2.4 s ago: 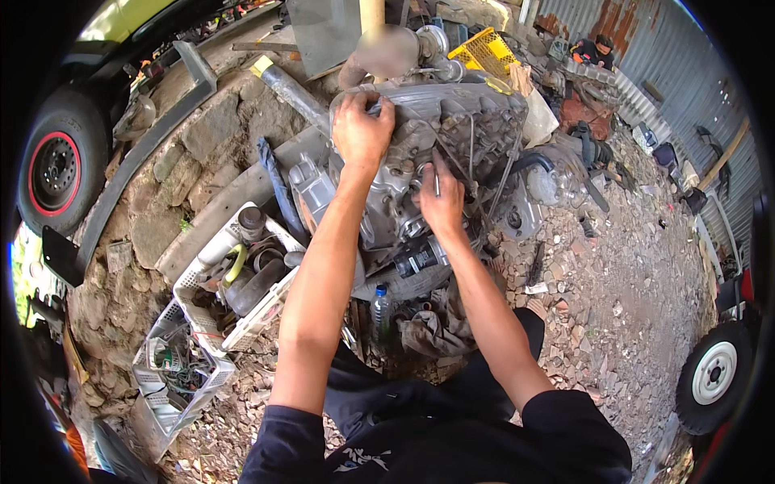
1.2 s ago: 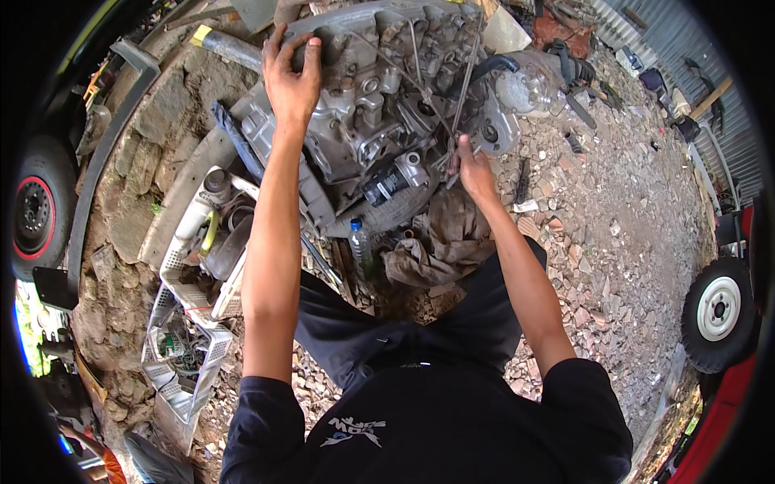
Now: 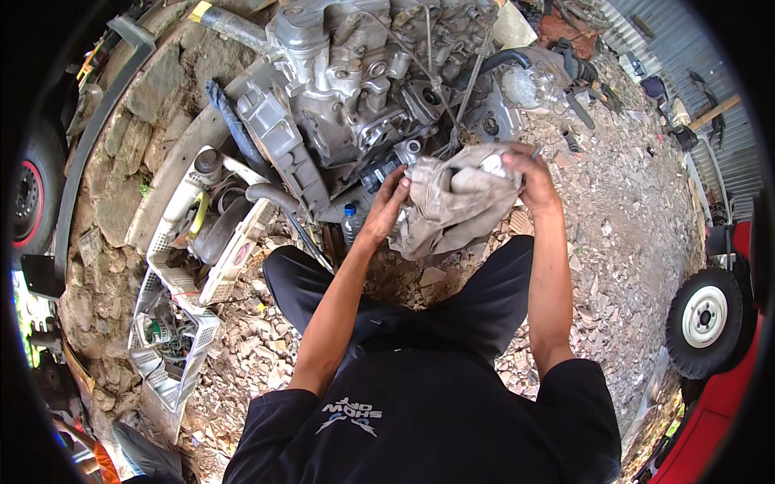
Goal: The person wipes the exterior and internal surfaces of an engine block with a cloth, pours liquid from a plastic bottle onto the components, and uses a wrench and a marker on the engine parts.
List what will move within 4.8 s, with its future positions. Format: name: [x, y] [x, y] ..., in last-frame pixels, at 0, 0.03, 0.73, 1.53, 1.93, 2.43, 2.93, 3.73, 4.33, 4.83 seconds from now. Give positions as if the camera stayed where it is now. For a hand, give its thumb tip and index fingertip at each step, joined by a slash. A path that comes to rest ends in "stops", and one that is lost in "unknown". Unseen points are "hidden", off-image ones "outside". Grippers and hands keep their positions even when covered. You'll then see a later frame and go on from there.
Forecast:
beige rag with white lining: [455, 201] [460, 198] [485, 155] [465, 191] [445, 196] [443, 187] [454, 189] [396, 176] [387, 163] [385, 159]
slim metal hand tool: hidden hidden [561, 124] [533, 130] [523, 133] [494, 140] [494, 123] hidden hidden [376, 64]
left hand: [408, 180]/[407, 168] [408, 176]/[409, 165] [400, 179]/[404, 195] [372, 186]/[392, 163] [368, 181]/[388, 157] [395, 162]/[424, 142] [403, 199]/[391, 208] [399, 80]/[383, 92] [321, 19]/[310, 9] [325, 14]/[314, 8]
right hand: [503, 151]/[491, 146] [515, 140]/[501, 135] [567, 94]/[551, 90] [558, 134]/[546, 130] [517, 143]/[519, 146] [466, 136]/[462, 143] [474, 114]/[456, 102] [379, 145]/[408, 103] [382, 75]/[394, 44] [380, 73]/[400, 47]

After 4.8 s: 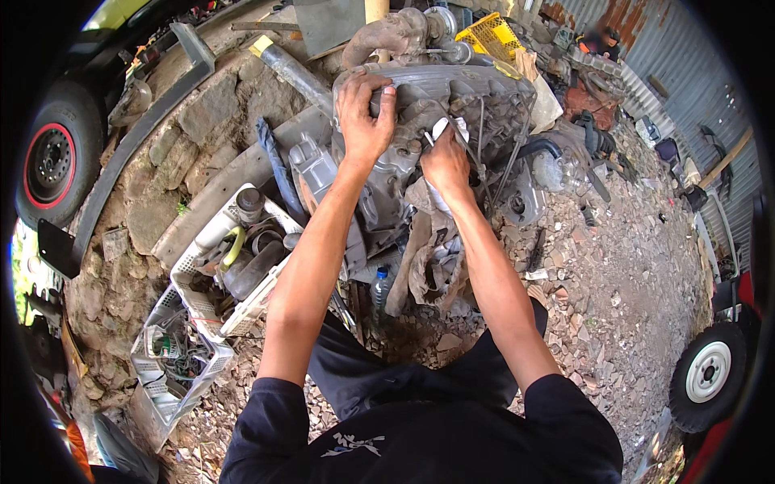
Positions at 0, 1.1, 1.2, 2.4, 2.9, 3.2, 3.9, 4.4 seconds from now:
beige rag with white lining: [434, 236] [436, 238] [437, 241] [429, 227] [436, 233] [434, 233] [434, 239] [518, 249]
slim metal hand tool: [429, 140] hidden hidden hidden hidden hidden hidden [591, 225]
right hand: [431, 150]/[451, 126] [439, 152]/[446, 134] [435, 148]/[448, 126] [434, 154]/[444, 135] [438, 160]/[448, 127] [442, 173]/[441, 135] [445, 177]/[448, 155] [615, 198]/[600, 187]

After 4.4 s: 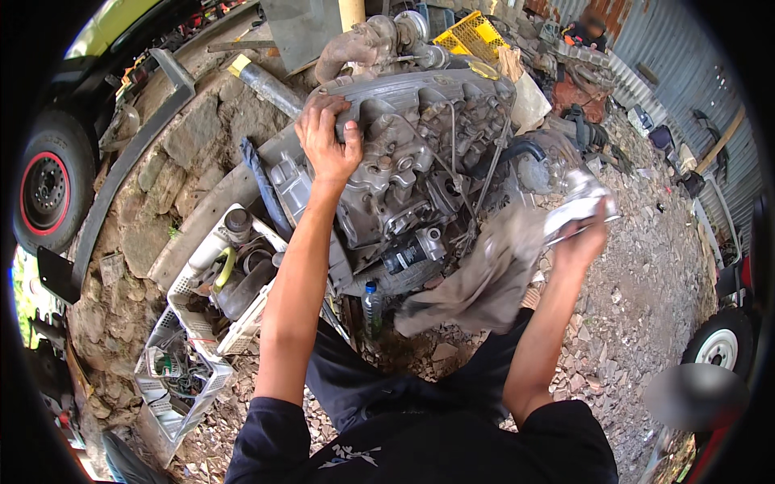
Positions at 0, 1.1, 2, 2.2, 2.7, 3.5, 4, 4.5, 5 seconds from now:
beige rag with white lining: [503, 260] [484, 216] [480, 205] [477, 199] stops
slim metal hand tool: [579, 230] hidden [453, 139] [463, 139] [487, 142] [487, 137] [461, 132] [478, 138] [480, 144]
left hand: [357, 117]/[346, 104] [379, 128]/[363, 115] [418, 150]/[411, 148] [416, 151]/[409, 147] [423, 151]/[419, 142] stops
right hand: [603, 199]/[587, 188] [437, 146]/[442, 135] [441, 146]/[432, 152] [485, 108]/[467, 136] [484, 136]/[471, 137] [456, 136]/[450, 140] [443, 138]/[437, 133] [455, 131]/[450, 135] [460, 138]/[453, 140]

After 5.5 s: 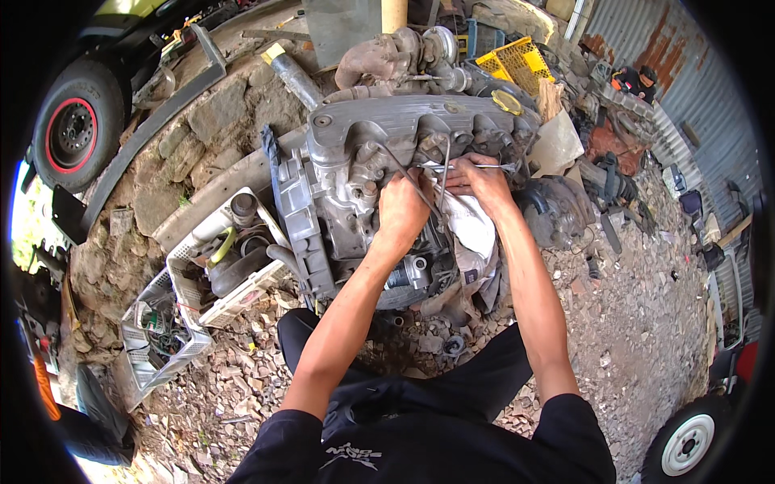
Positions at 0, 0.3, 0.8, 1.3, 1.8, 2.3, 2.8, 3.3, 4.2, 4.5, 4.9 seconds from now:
beige rag with white lining: [473, 240] [472, 237] [466, 241] [468, 242] [469, 249] [464, 254] [463, 256] [461, 252] [459, 261] [463, 259] [465, 245]
slim metal hand tool: [480, 167] [477, 166] [474, 177] [489, 187] [489, 208] [478, 197] [456, 185] [454, 185] [453, 205] [461, 217] [464, 174]
left hand: [422, 182]/[419, 175] [419, 183]/[416, 177] [422, 180]/[420, 172] [413, 185]/[413, 177] [421, 190]/[420, 182] [424, 188]/[423, 163] [420, 180]/[413, 178] [420, 163]/[409, 174] [417, 186]/[417, 164] [416, 190]/[413, 171] [416, 185]/[411, 155]
right hand: [457, 159]/[450, 167] [451, 160]/[447, 166] [454, 166]/[448, 171] [471, 172]/[459, 175] [457, 193]/[457, 189] [442, 190]/[451, 177] [441, 176]/[448, 172] [436, 180]/[451, 172] [447, 183]/[456, 183] [454, 199]/[464, 198] [449, 166]/[457, 163]

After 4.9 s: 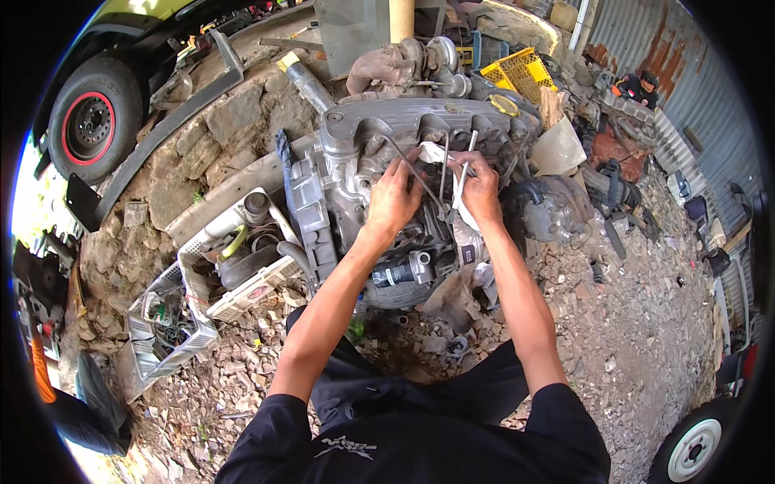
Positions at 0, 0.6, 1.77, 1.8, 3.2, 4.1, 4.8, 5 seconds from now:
beige rag with white lining: [466, 236] [461, 250] [463, 243] [465, 243] [403, 271] [400, 289] stops
slim metal hand tool: [465, 169] [456, 196] [459, 169] [457, 170] [482, 258] [463, 233] stops
left hand: [420, 178]/[416, 151] [430, 176]/[420, 155] [411, 193]/[401, 170] [411, 193]/[401, 170] [342, 184]/[343, 178] [419, 206]/[420, 169] [416, 197]/[414, 179] [404, 199]/[400, 184]
right hand: [451, 163]/[458, 160] [443, 178]/[452, 172] [445, 166]/[454, 163] [440, 165]/[449, 161] [463, 231]/[472, 224] [455, 207]/[456, 204] [454, 209]/[452, 208] [455, 207]/[451, 212]

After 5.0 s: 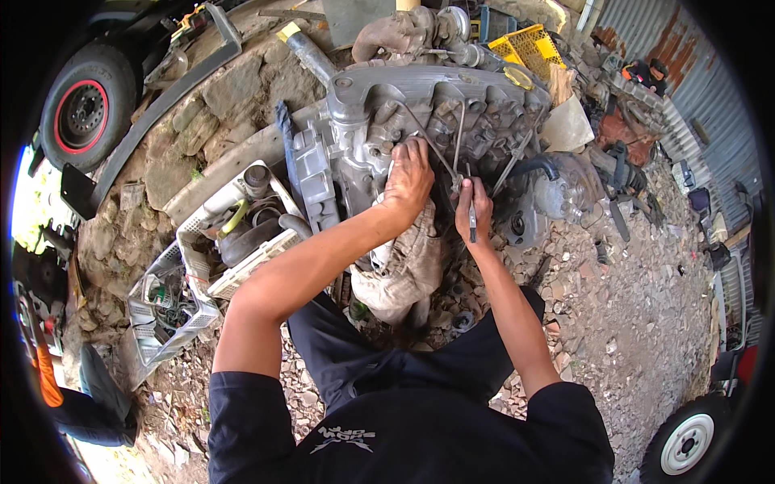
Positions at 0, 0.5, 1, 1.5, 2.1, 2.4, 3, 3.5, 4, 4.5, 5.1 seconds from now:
beige rag with white lining: [402, 264] [403, 260] [402, 277] [412, 268] [418, 275] [434, 282] [424, 318] stops
slim metal hand tool: [471, 208] [479, 211] [476, 212] [475, 212] [485, 196] [491, 209] [446, 225] [447, 222] [435, 199] [442, 193] [432, 181]
left hand: [413, 170]/[409, 154] [427, 173]/[421, 157] [413, 192]/[408, 158] [431, 176]/[426, 172] [418, 216]/[424, 200] [454, 245]/[453, 235] [411, 179]/[416, 177] [409, 179]/[413, 183] [404, 189]/[404, 187] [389, 181]/[395, 180] [362, 192]/[365, 198]
right hand: [466, 179]/[461, 184] [467, 176]/[458, 190] [468, 176]/[461, 189] [468, 178]/[460, 191] [500, 186]/[471, 169] [531, 173]/[496, 197] [444, 197]/[430, 218] [426, 209]/[426, 188] [423, 182]/[424, 167] [425, 175]/[429, 166] [420, 167]/[421, 155]

